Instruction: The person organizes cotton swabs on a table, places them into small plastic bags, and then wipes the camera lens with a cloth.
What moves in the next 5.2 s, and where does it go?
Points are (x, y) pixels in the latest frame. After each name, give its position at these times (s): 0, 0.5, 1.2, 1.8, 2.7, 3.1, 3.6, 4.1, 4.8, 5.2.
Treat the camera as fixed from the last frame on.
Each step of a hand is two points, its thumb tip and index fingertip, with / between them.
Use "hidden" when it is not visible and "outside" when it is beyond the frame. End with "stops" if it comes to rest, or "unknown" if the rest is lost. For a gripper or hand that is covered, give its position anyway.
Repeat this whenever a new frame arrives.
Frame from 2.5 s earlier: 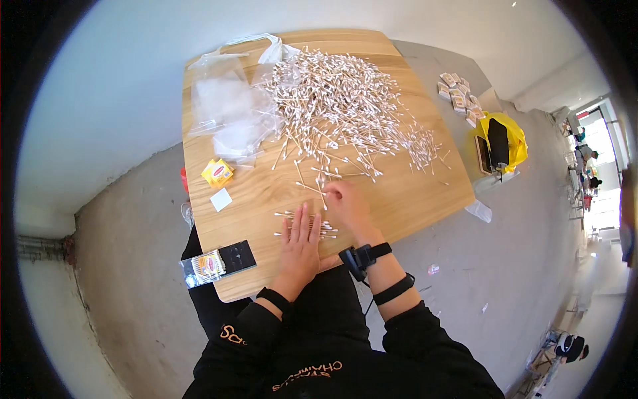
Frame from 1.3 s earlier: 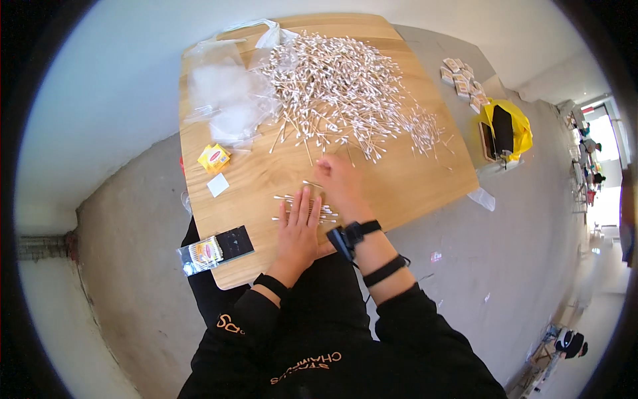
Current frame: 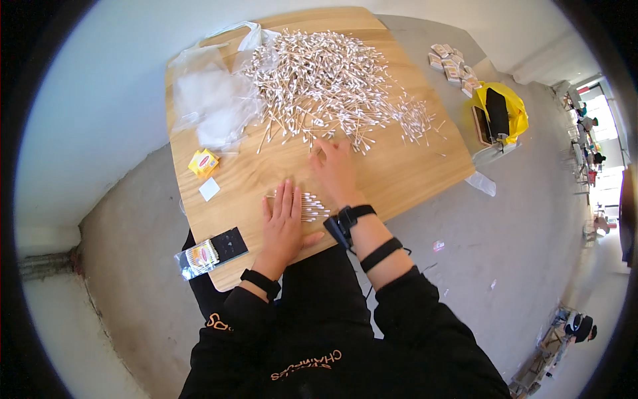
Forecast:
single wooden cotton swab: hidden hidden hidden (286, 177) (286, 177) (314, 163) (310, 175) (325, 167) hidden hidden
right hand: (315, 154)/(316, 151) (311, 185)/(305, 180) (298, 163)/(306, 155) (306, 191)/(305, 183) (320, 168)/(321, 166) (324, 163)/(326, 162) (388, 128)/(386, 128) (335, 172)/(338, 170) (346, 180)/(341, 172) (348, 172)/(336, 161)

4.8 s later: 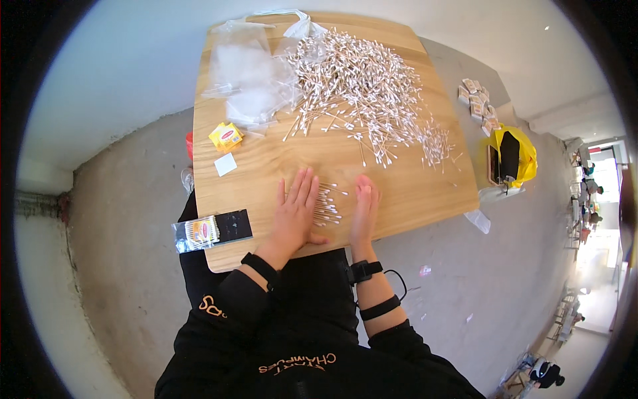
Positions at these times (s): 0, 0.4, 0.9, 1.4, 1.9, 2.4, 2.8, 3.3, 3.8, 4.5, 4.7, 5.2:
bunch of wooden cotton swabs: (314, 194) (316, 194) (312, 185) (311, 183) (310, 178) (306, 178) (309, 179) (305, 180) stops
single wooden cotton swab: hidden hidden hidden hidden hidden hidden hidden hidden hidden (362, 151) (363, 150) (313, 158)
left hand: (325, 241)/(313, 177) (315, 244)/(296, 179) (322, 236)/(306, 181) (310, 222)/(294, 183) (323, 244)/(307, 189) (325, 246)/(314, 190) (319, 244)/(296, 184) (315, 240)/(287, 182) (318, 232)/(288, 170) (307, 240)/(279, 178) (308, 242)/(280, 181) (304, 227)/(276, 184)
right hand: (364, 186)/(359, 176) (368, 179)/(356, 165) (342, 180)/(338, 166) (362, 188)/(358, 175) (344, 186)/(339, 170) (349, 188)/(344, 171) (351, 187)/(346, 171) (344, 184)/(343, 170) (327, 159)/(327, 146) (360, 163)/(377, 155) (363, 161)/(377, 151) (324, 162)/(326, 157)

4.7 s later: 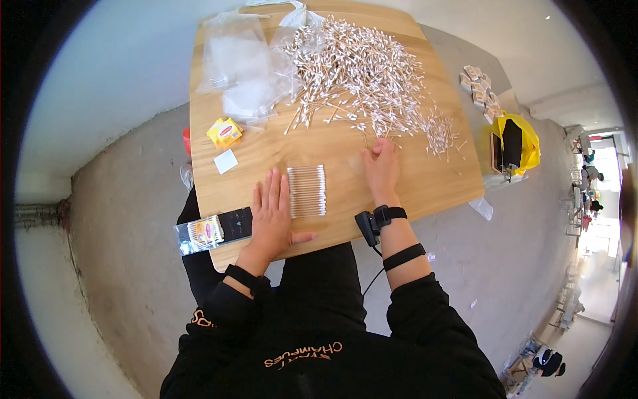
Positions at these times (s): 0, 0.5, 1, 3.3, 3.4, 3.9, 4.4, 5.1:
bunch of wooden cotton swabs: (308, 204) (308, 204) (308, 204) hidden hidden (308, 208) (308, 208) (286, 213)
single wooden cotton swab: (366, 141) (314, 151) (303, 157) hidden hidden hidden hidden hidden
left hand: (313, 237)/(282, 176) (309, 223)/(278, 179) (307, 223)/(278, 181) unknown
right hand: (365, 152)/(379, 141) (326, 154)/(328, 149) (314, 156)/(313, 150) (326, 181)/(330, 176) (322, 183)/(326, 179) (322, 186)/(325, 181) (332, 188)/(333, 176) (304, 198)/(302, 181)

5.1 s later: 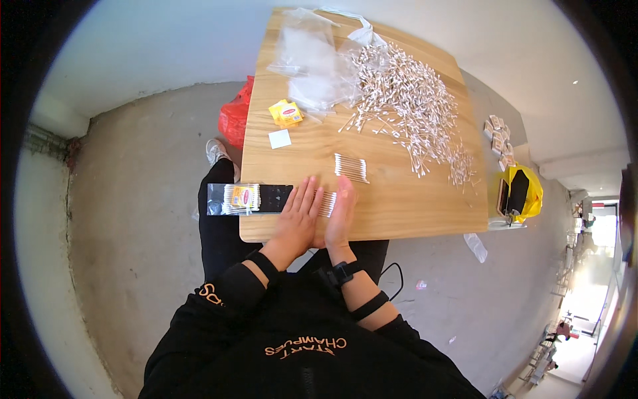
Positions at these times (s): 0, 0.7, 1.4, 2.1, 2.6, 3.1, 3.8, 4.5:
bunch of wooden cotton swabs: (321, 203) (287, 198) (279, 198) (276, 199) (254, 198) hidden hidden hidden
bunch of wooden cotton swabs: (350, 168) (350, 168) (350, 168) (350, 168) (350, 168) (350, 168) (350, 168) (340, 188)
left hand: (322, 234)/(318, 188) (294, 221)/(281, 183) (242, 198)/(214, 173) (230, 182)/(236, 187) (228, 180)/(233, 185) (226, 180)/(229, 186) (284, 176)/(260, 140) (339, 217)/(332, 171)
right hand: (343, 193)/(342, 178) (310, 177)/(306, 166) (298, 172)/(297, 155) (293, 175)/(292, 159) (274, 174)/(273, 157) (259, 182)/(268, 168) (390, 190)/(387, 183) (365, 175)/(358, 161)

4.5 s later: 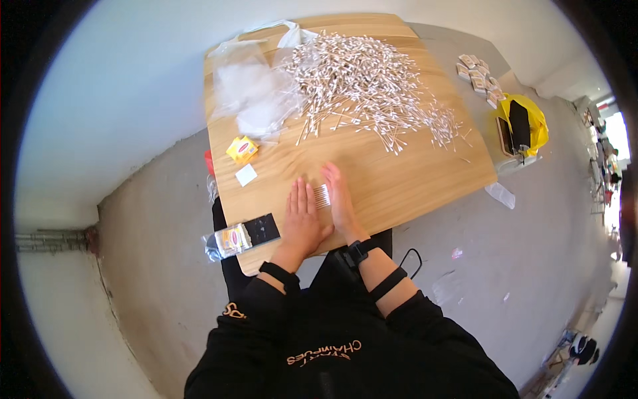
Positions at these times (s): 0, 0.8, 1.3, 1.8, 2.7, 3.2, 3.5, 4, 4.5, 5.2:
small clear swab bag with yellow label: (229, 241) (229, 241) (229, 241) (245, 232) (243, 234) (243, 235) (241, 237) (235, 236) (226, 237) (186, 263)
bunch of wooden cotton swabs: (318, 197) (275, 222) (276, 222) (272, 223) (260, 229) hidden hidden hidden hidden hidden
left hand: (331, 223)/(305, 183) (281, 236)/(263, 210) (297, 250)/(267, 213) (224, 226)/(231, 227) (220, 226)/(228, 230) (218, 228)/(227, 231) (222, 227)/(231, 234) (235, 239)/(237, 237) (232, 230)/(236, 228) (187, 257)/(190, 245)
right hand: (334, 176)/(327, 163) (278, 203)/(276, 193) (276, 198)/(271, 181) (278, 199)/(267, 183) (269, 204)/(271, 193) (248, 212)/(246, 202) (235, 224)/(238, 207) (238, 215)/(239, 204) (221, 222)/(225, 207) (194, 249)/(187, 237)

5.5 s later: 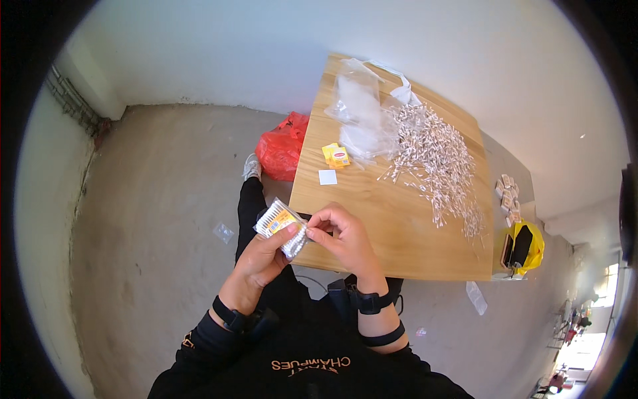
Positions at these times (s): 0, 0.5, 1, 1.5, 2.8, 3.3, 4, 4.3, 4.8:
small clear swab bag with yellow label: (281, 227) (296, 217) (295, 212) (310, 237) (319, 243) (316, 243) (329, 231) (332, 233) (326, 229)
left hand: (293, 226)/(298, 218) (304, 208)/(310, 201) (302, 207)/(306, 196) (316, 235)/(313, 224) (322, 238)/(324, 230) (318, 236)/(319, 233) (335, 224)/(332, 223) (334, 224)/(330, 228) (330, 222)/(323, 225)
right hand: (309, 233)/(311, 226) (330, 226)/(336, 212) (316, 231)/(321, 225) (327, 238)/(332, 231) (332, 237)/(335, 233) (332, 239)/(333, 236) (341, 229)/(342, 221) (341, 225)/(335, 223) (341, 222)/(337, 220)

